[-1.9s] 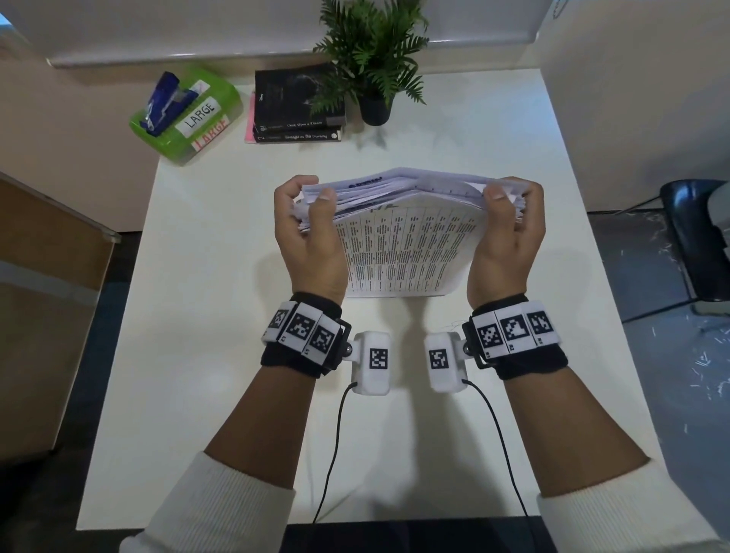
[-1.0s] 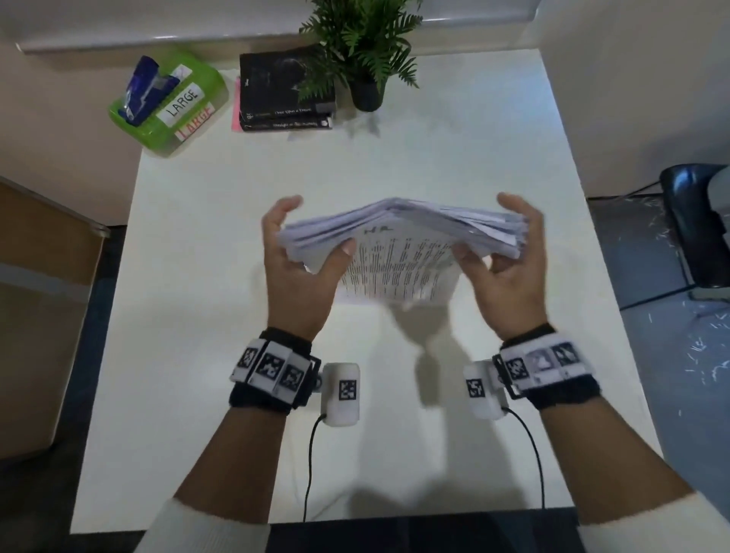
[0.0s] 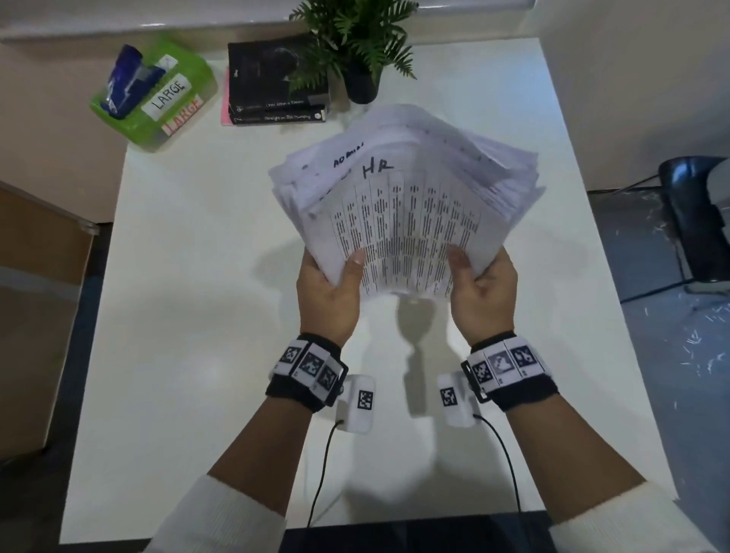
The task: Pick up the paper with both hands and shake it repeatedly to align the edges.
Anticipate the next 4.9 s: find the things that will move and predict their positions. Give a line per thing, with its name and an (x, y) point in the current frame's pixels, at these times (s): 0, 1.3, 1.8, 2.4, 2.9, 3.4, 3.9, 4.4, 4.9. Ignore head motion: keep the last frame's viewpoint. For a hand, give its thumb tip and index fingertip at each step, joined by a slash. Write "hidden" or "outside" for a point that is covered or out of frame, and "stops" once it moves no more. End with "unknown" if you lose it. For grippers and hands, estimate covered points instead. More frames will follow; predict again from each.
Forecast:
stack of printed white paper: (406, 208) (423, 220) (425, 169) (416, 224) (422, 232) (412, 230) (419, 265) (425, 257) (429, 254)
left hand: (358, 250)/(339, 232) (353, 234)/(325, 201) (348, 184)/(309, 155) (368, 241)/(343, 220) (364, 239)/(322, 219) (353, 196)/(280, 161) (359, 258)/(353, 242) (341, 288)/(336, 255) (333, 271)/(328, 249)
right hand: (452, 251)/(458, 235) (475, 221)/(494, 205) (486, 198)/(508, 168) (458, 241)/(464, 231) (467, 236)/(485, 213) (468, 214)/(485, 182) (464, 239)/(543, 146) (490, 269)/(500, 227) (485, 264)/(504, 219)

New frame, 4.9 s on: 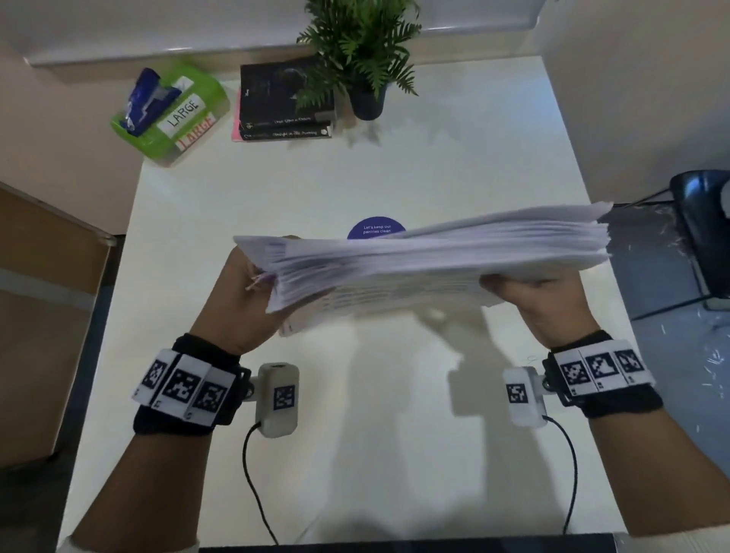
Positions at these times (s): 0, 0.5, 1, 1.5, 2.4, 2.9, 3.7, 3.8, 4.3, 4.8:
stack of printed white paper: (424, 265) (422, 295) (427, 276) (415, 284) (421, 292) (422, 299) (422, 299) (422, 296) (423, 299) (425, 308)
left hand: (329, 280)/(323, 258) (332, 293)/(325, 276) (347, 307)/(339, 266) (336, 297)/(321, 258) (314, 277)/(315, 268) (317, 284)/(316, 273) (326, 288)/(318, 278) (327, 290)/(319, 281) (323, 292)/(322, 284) (347, 325)/(328, 291)
right hand: (481, 275)/(501, 230) (470, 297)/(480, 277) (480, 291)/(499, 254) (482, 283)/(511, 255) (528, 264)/(523, 272) (534, 264)/(529, 267) (502, 268)/(547, 253) (487, 270)/(552, 250) (527, 266)/(559, 253) (486, 313)/(495, 285)

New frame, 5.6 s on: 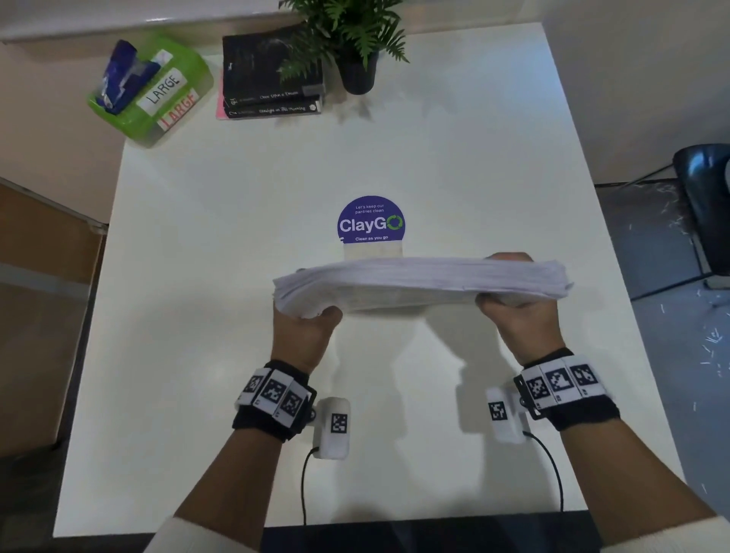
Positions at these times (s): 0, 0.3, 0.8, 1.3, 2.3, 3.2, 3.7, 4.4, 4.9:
stack of printed white paper: (420, 282) (420, 280) (422, 293) (398, 282) (388, 257) (399, 230) (402, 264) (410, 260) (402, 260)
left hand: (340, 308)/(341, 283) (327, 301)/(328, 288) (337, 326)/(343, 306) (320, 289)/(320, 285) (318, 252)/(295, 215) (321, 253)/(278, 227) (341, 271)/(318, 233) (349, 275)/(329, 265) (345, 276)/(312, 242)
right hand: (478, 295)/(486, 266) (493, 286)/(510, 257) (490, 297)/(507, 270) (467, 292)/(491, 250) (452, 244)/(448, 215) (478, 225)/(510, 199) (469, 251)/(476, 217) (461, 256)/(447, 253) (468, 258)/(477, 235)

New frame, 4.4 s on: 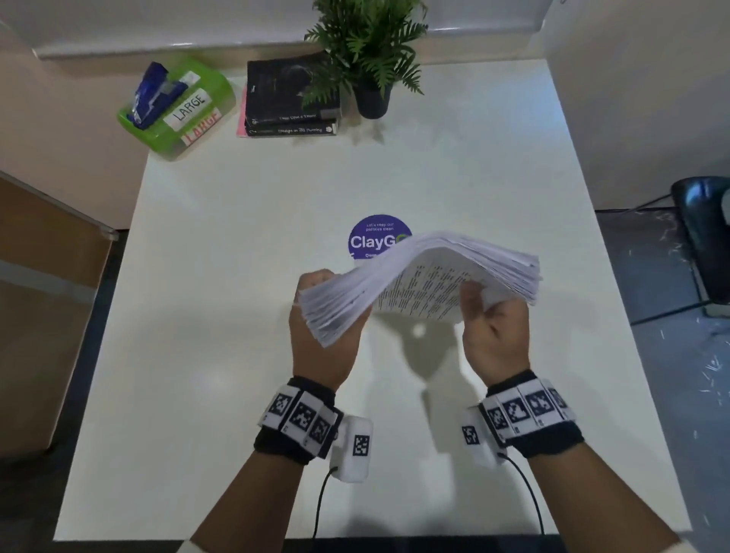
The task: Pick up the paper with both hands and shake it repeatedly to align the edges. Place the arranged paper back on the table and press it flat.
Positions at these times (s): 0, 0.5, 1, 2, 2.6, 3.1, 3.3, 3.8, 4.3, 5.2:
stack of printed white paper: (422, 278) (417, 278) (414, 295) (385, 307) (384, 303) stops
left hand: (364, 290)/(345, 279) (362, 291)/(331, 258) (355, 295)/(331, 263) (348, 266)/(300, 236) (368, 302)/(346, 253) (369, 296)/(346, 235) (373, 277)/(361, 213) (380, 246)/(370, 216) (376, 269)/(369, 240) (379, 272)/(372, 241)
right hand: (470, 276)/(456, 272) (479, 279)/(486, 258) (481, 273)/(486, 254) (419, 262)/(447, 249) (413, 273)/(443, 243) (409, 263)/(442, 224) (389, 269)/(407, 215) (382, 256)/(401, 217) (383, 275)/(391, 240) (382, 281)/(392, 248)

